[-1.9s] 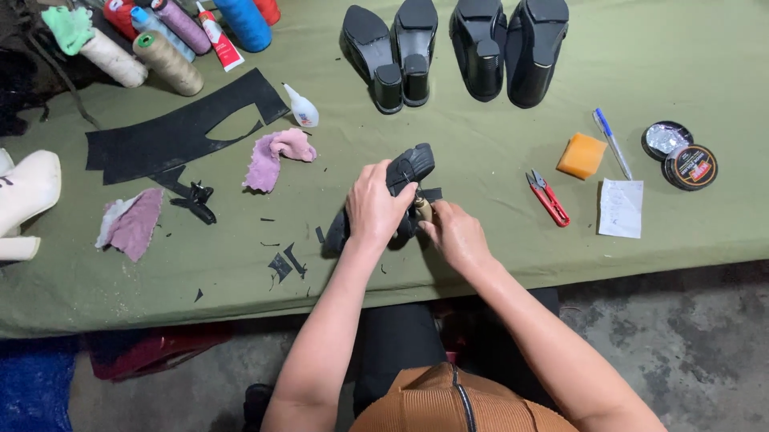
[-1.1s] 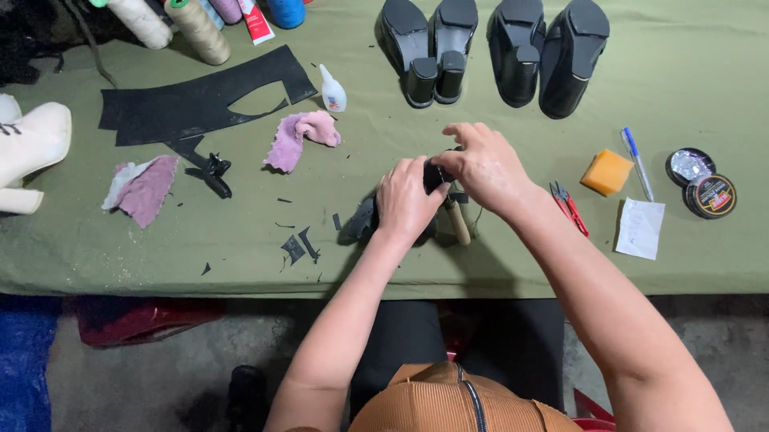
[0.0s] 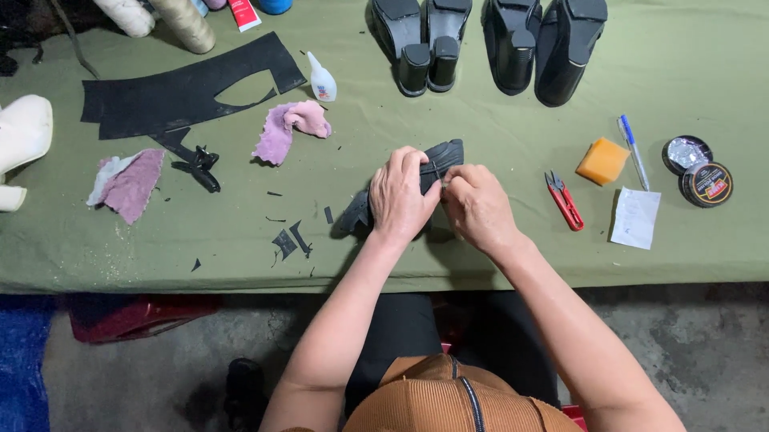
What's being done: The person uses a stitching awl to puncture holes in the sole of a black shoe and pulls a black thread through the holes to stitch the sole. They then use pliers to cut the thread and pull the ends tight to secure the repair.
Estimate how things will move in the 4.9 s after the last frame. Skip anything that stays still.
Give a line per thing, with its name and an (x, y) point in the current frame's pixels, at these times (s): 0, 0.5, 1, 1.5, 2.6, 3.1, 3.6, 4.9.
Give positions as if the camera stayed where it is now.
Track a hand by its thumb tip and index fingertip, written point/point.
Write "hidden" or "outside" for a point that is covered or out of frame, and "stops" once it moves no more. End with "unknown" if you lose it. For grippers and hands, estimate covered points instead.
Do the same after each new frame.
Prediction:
wooden-handled stitching awl: hidden hidden (449, 202) (453, 204) (455, 213) (449, 215) (460, 207) (453, 219)
left hand: (436, 186)/(423, 163) (438, 183)/(440, 169) (430, 175)/(429, 175) (432, 172)/(428, 171) (439, 175)/(435, 175) (433, 178)/(428, 173) (434, 176)/(429, 163) (438, 180)/(436, 171)
right hand: (446, 191)/(450, 196) (445, 208)/(446, 208) (447, 218)/(461, 210) (446, 218)/(454, 210) (448, 225)/(454, 224) (454, 216)/(445, 220) (454, 209)/(469, 206) (451, 219)/(453, 221)

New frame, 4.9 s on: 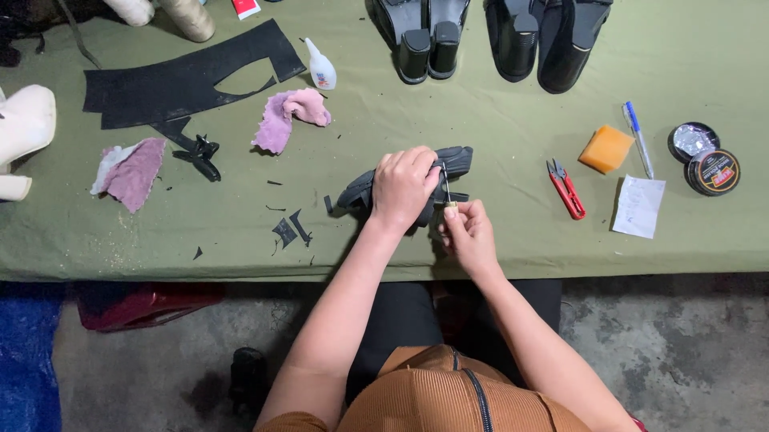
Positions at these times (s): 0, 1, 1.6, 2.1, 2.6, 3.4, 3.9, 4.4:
wooden-handled stitching awl: (451, 209) (452, 217) (459, 217) (456, 225) (472, 221) (525, 177) (524, 184) (524, 184)
black thread: hidden hidden hidden hidden hidden (485, 181) (463, 175) (458, 176)
right hand: (449, 209)/(450, 210) (450, 215)/(450, 215) (450, 219)/(461, 218) (457, 220)/(453, 223) (463, 228)/(476, 212) (519, 182)/(532, 171) (457, 188)/(468, 168) (461, 177)/(467, 177)

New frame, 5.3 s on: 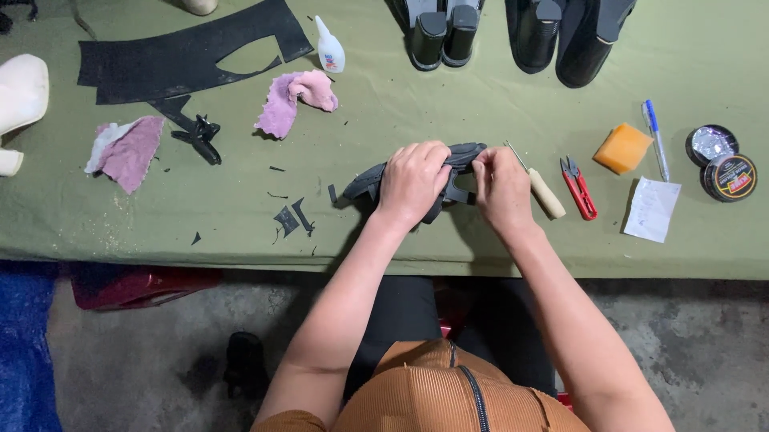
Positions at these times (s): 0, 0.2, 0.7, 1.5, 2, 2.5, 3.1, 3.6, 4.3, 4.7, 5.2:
red thread snips: (579, 188) (579, 188) (579, 188) (579, 188) (579, 188) (579, 188) (579, 188) (577, 185) (579, 184) (519, 207) (500, 202)
black thread: (469, 167) (472, 166) (474, 168) (503, 180) (510, 202) (501, 216) (503, 230) (503, 230) (494, 214) (455, 232) (467, 233)
left hand: (445, 169)/(445, 156) (446, 169)/(447, 156) (447, 168)/(446, 155) (440, 162)/(450, 155) (428, 145)/(448, 127) (416, 209)/(421, 191) (487, 278)/(495, 256) (513, 250)/(492, 209) (513, 251)/(520, 237) (467, 259)/(453, 222) (463, 258)/(473, 243)
right hand: (475, 164)/(480, 166) (482, 162)/(484, 165) (486, 160)/(487, 161) (524, 178)/(522, 176) (537, 232)/(534, 224) (520, 240)/(520, 223) (583, 215)/(596, 200) (577, 205)/(593, 184) (588, 198)/(581, 183) (513, 213)/(511, 190) (491, 207)/(497, 189)

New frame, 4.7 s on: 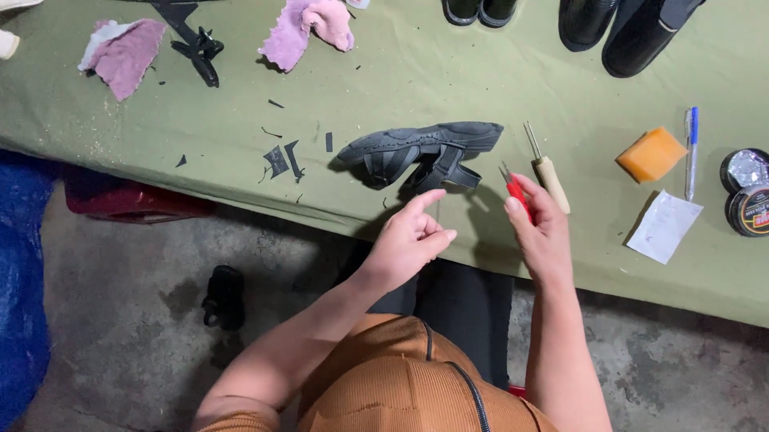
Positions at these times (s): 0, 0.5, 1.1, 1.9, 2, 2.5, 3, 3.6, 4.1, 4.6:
red thread snips: (517, 192) (498, 182) (492, 178) (488, 164) (487, 164) (512, 181) (497, 171) hidden hidden (500, 167)
black thread: (440, 204) (451, 207) (457, 206) (458, 204) (458, 204) (469, 201) (487, 205) (483, 202) (495, 192) (491, 203)
left hand: (448, 235)/(442, 194) (441, 233)/(457, 220) (444, 237)/(464, 222) (445, 236)/(466, 223) (446, 237)/(466, 222) (450, 238)/(469, 224) (472, 238)/(487, 223) (465, 211)/(470, 201) (487, 141)/(475, 157) (491, 127)/(482, 135)
right hand: (510, 197)/(513, 171) (487, 186)/(499, 168) (480, 181)/(493, 161) (473, 168)/(482, 149) (471, 170)/(481, 149) (504, 188)/(516, 168) (500, 179)/(504, 176) (484, 166)/(486, 168) (500, 153)/(499, 155) (502, 141)/(499, 144)

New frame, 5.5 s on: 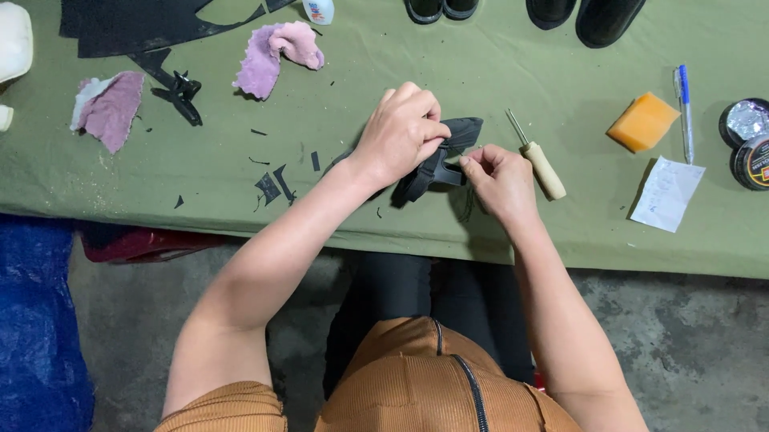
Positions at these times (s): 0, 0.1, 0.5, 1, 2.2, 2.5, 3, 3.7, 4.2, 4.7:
red thread snips: (483, 161) (483, 161) (483, 161) (483, 161) (488, 170) (488, 172) (477, 166) (470, 163) stops
black thread: (457, 163) (457, 163) (461, 165) (463, 172) (475, 212) (474, 213) (472, 214) (469, 212) stops
left hand: (440, 136)/(442, 138) (441, 136)/(441, 139) (436, 139)/(438, 138) (428, 145)/(437, 139) (440, 151)/(443, 155) (441, 152)/(442, 156) (440, 154)/(439, 159) (430, 151)/(434, 155) stops
right hand: (464, 163)/(465, 165) (465, 164)/(466, 166) (473, 165)/(474, 169) (487, 168)/(487, 176) (486, 188)/(503, 170) (487, 188)/(499, 171) (483, 166)/(475, 160) (464, 169)/(474, 152) (460, 171)/(468, 151) (458, 171)/(466, 150)

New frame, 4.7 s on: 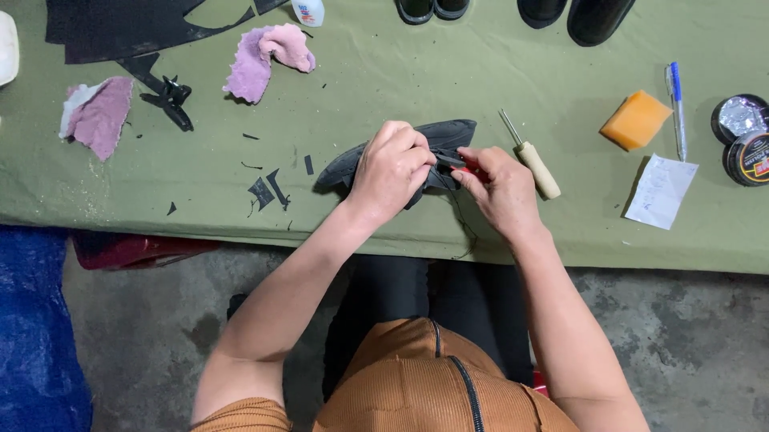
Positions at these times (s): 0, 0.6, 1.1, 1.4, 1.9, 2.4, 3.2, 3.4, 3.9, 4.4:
red thread snips: (460, 166) (462, 164) (463, 165) (462, 167) (551, 102) (561, 68) (308, 267) (353, 270) (377, 250) (433, 258)
black thread: (461, 216) (463, 215) (462, 216) (461, 217) (495, 231) (512, 269) outside outside stops
left hand: (427, 159)/(429, 163) (428, 159)/(430, 164) (428, 160)/(431, 164) (428, 159)/(429, 164) (449, 160)/(452, 166) (464, 209)/(466, 215) outside (510, 427)/(510, 405) (588, 430)/(590, 398) (690, 387)/(681, 358)
right hand: (453, 174)/(461, 153) (453, 172)/(461, 153) (451, 173)/(459, 156) (450, 172)/(458, 157) (551, 103)/(565, 84) (567, 80)/(581, 55) (319, 274)/(312, 259) (362, 275)/(355, 263) (399, 266)/(389, 249) (442, 270)/(437, 251)

